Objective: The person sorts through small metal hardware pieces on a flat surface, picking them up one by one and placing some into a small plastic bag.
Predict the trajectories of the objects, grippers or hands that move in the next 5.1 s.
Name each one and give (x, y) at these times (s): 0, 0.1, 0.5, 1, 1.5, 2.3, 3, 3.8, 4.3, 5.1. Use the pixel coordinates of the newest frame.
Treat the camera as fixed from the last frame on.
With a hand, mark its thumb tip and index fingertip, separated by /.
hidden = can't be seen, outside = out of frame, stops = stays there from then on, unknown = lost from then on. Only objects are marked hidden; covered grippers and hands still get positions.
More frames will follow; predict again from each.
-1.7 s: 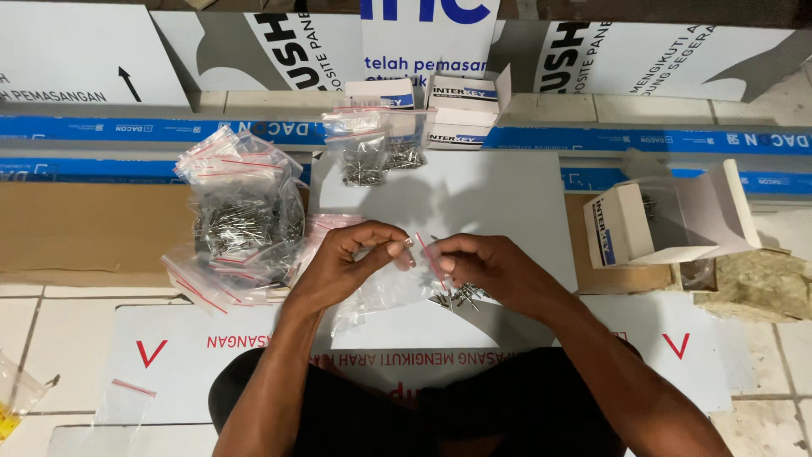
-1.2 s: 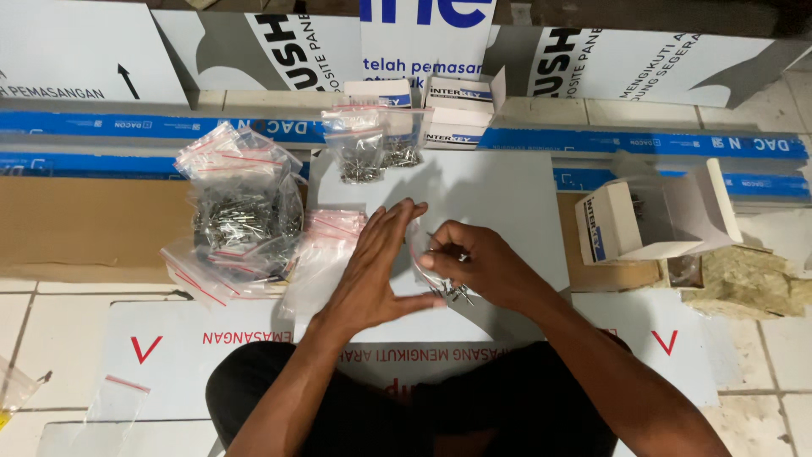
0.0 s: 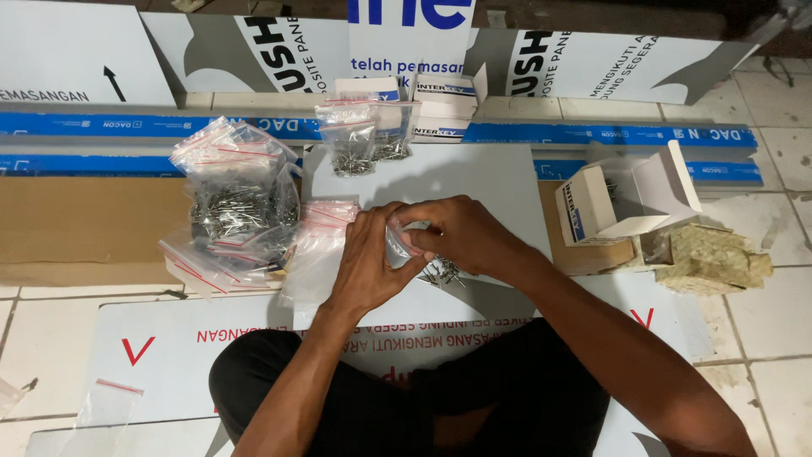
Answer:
small clear zip bag with red seal: (401, 245) (400, 243) (342, 220) (359, 233) (376, 238) (364, 233) (376, 237) (377, 237) (375, 234) (377, 243)
left hand: (424, 257)/(402, 212) (427, 259)/(402, 214) (373, 219)/(345, 187) (388, 242)/(363, 205) (405, 250)/(381, 215) (392, 245)/(368, 209) (404, 248)/(380, 214) (404, 243)/(378, 214) (404, 241)/(376, 212) (403, 250)/(379, 218)
right hand: (417, 236)/(400, 228) (410, 236)/(393, 227) (449, 235)/(443, 219) (426, 246)/(420, 232) (432, 231)/(431, 224) (452, 212)/(448, 207) (468, 235)/(451, 212) (416, 188)/(405, 182) (437, 230)/(435, 220) (386, 233)/(378, 224)

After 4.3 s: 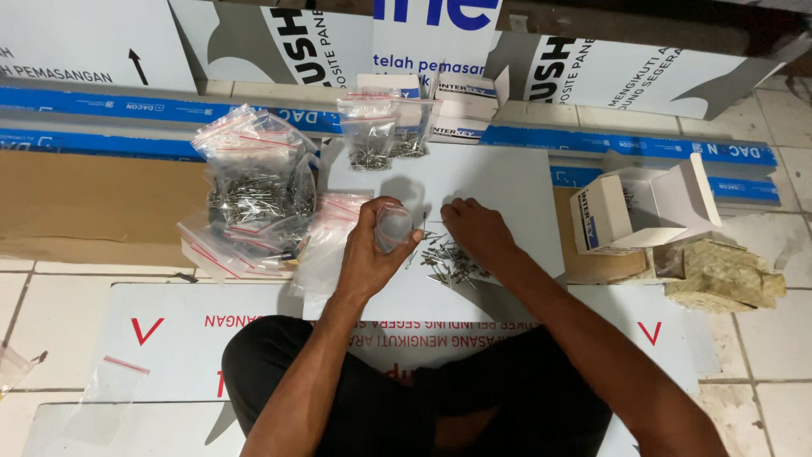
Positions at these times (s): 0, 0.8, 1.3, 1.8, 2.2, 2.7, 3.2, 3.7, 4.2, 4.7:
small clear zip bag with red seal: (393, 227) (394, 237) (377, 223) (377, 222) (383, 224) (386, 229) (381, 225) (386, 225) stops
left hand: (421, 235)/(395, 206) (419, 245)/(397, 212) (406, 226)/(380, 200) (406, 225)/(379, 198) (411, 230)/(383, 203) (413, 239)/(387, 207) (410, 231)/(382, 202) (412, 232)/(386, 205) (415, 237)/(389, 208) (415, 241)/(393, 208)
right hand: (450, 228)/(449, 218) (405, 226)/(397, 217) (431, 222)/(424, 218) (427, 207)/(424, 196) (425, 217)/(428, 214) (389, 210)/(379, 200) (423, 229)/(416, 230) (435, 239)/(436, 232) (444, 231)/(447, 219) (397, 228)/(400, 215)

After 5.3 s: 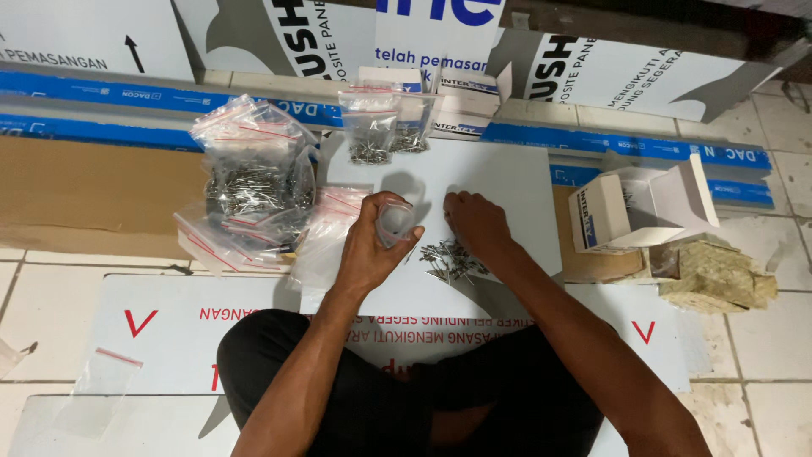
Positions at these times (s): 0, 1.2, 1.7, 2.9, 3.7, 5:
small metal rivet: (410, 255) (412, 202) hidden hidden hidden hidden
right hand: (450, 220)/(452, 212) (413, 197)/(409, 181) (454, 216)/(462, 215) (426, 245)/(425, 248) (399, 202)/(398, 191) (432, 194)/(434, 187)

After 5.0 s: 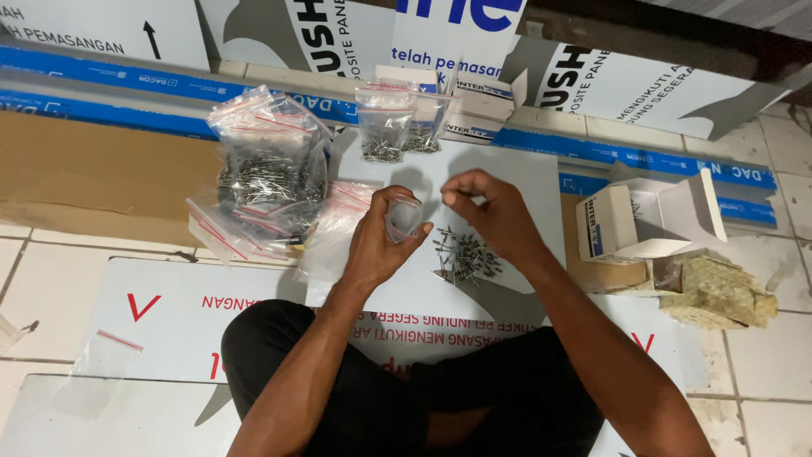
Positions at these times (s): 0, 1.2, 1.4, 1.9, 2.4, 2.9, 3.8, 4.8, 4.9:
small clear zip bag with red seal: (403, 220) (403, 220) (402, 220) (403, 222) (404, 221) (405, 218) (401, 222) (385, 213) (383, 212)
left hand: (430, 228)/(407, 197) (430, 229)/(408, 199) (428, 228)/(407, 197) (427, 234)/(407, 200) (429, 230)/(408, 197) (432, 227)/(408, 194) (424, 230)/(403, 197) (416, 213)/(390, 183) (415, 213)/(389, 183)
right hand: (445, 192)/(447, 186) (450, 232)/(449, 226) (450, 229)/(446, 222) (412, 220)/(405, 199) (436, 225)/(438, 217) (435, 236)/(436, 231) (411, 214)/(404, 203) (402, 253)/(402, 245) (401, 251)/(404, 237)

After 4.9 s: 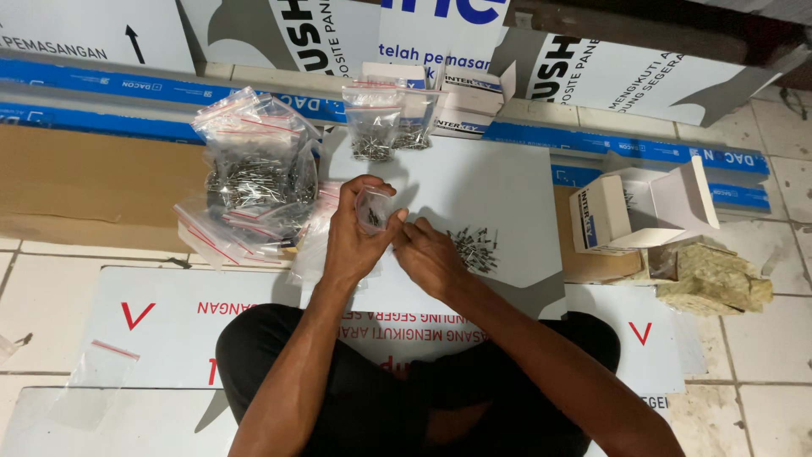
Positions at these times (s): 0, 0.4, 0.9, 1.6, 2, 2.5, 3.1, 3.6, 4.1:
small clear zip bag with red seal: (373, 212) (391, 214) (390, 215) (396, 217) (402, 218) (406, 220) stops
left hand: (405, 211)/(377, 182) (419, 222)/(394, 190) (418, 221)/(394, 190) (425, 222)/(402, 190) (432, 226)/(408, 192) (434, 226)/(410, 186) (437, 230)/(415, 181) stops
right hand: (395, 250)/(397, 236) (415, 187)/(416, 175) (455, 195)/(454, 192) (508, 212)/(510, 207) (498, 230)/(503, 224) (498, 233)/(501, 214) (425, 210)/(419, 202) (413, 217)/(408, 204) (417, 225)/(414, 223)

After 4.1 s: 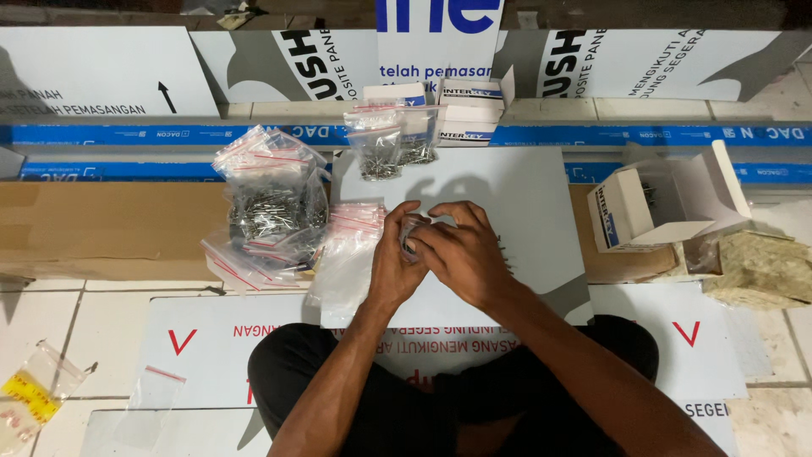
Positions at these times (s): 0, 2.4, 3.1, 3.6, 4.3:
right hand: (418, 243)/(415, 242) (793, 197)/(766, 186) (510, 284)/(508, 266) (509, 282)/(507, 266) (439, 237)/(442, 228)

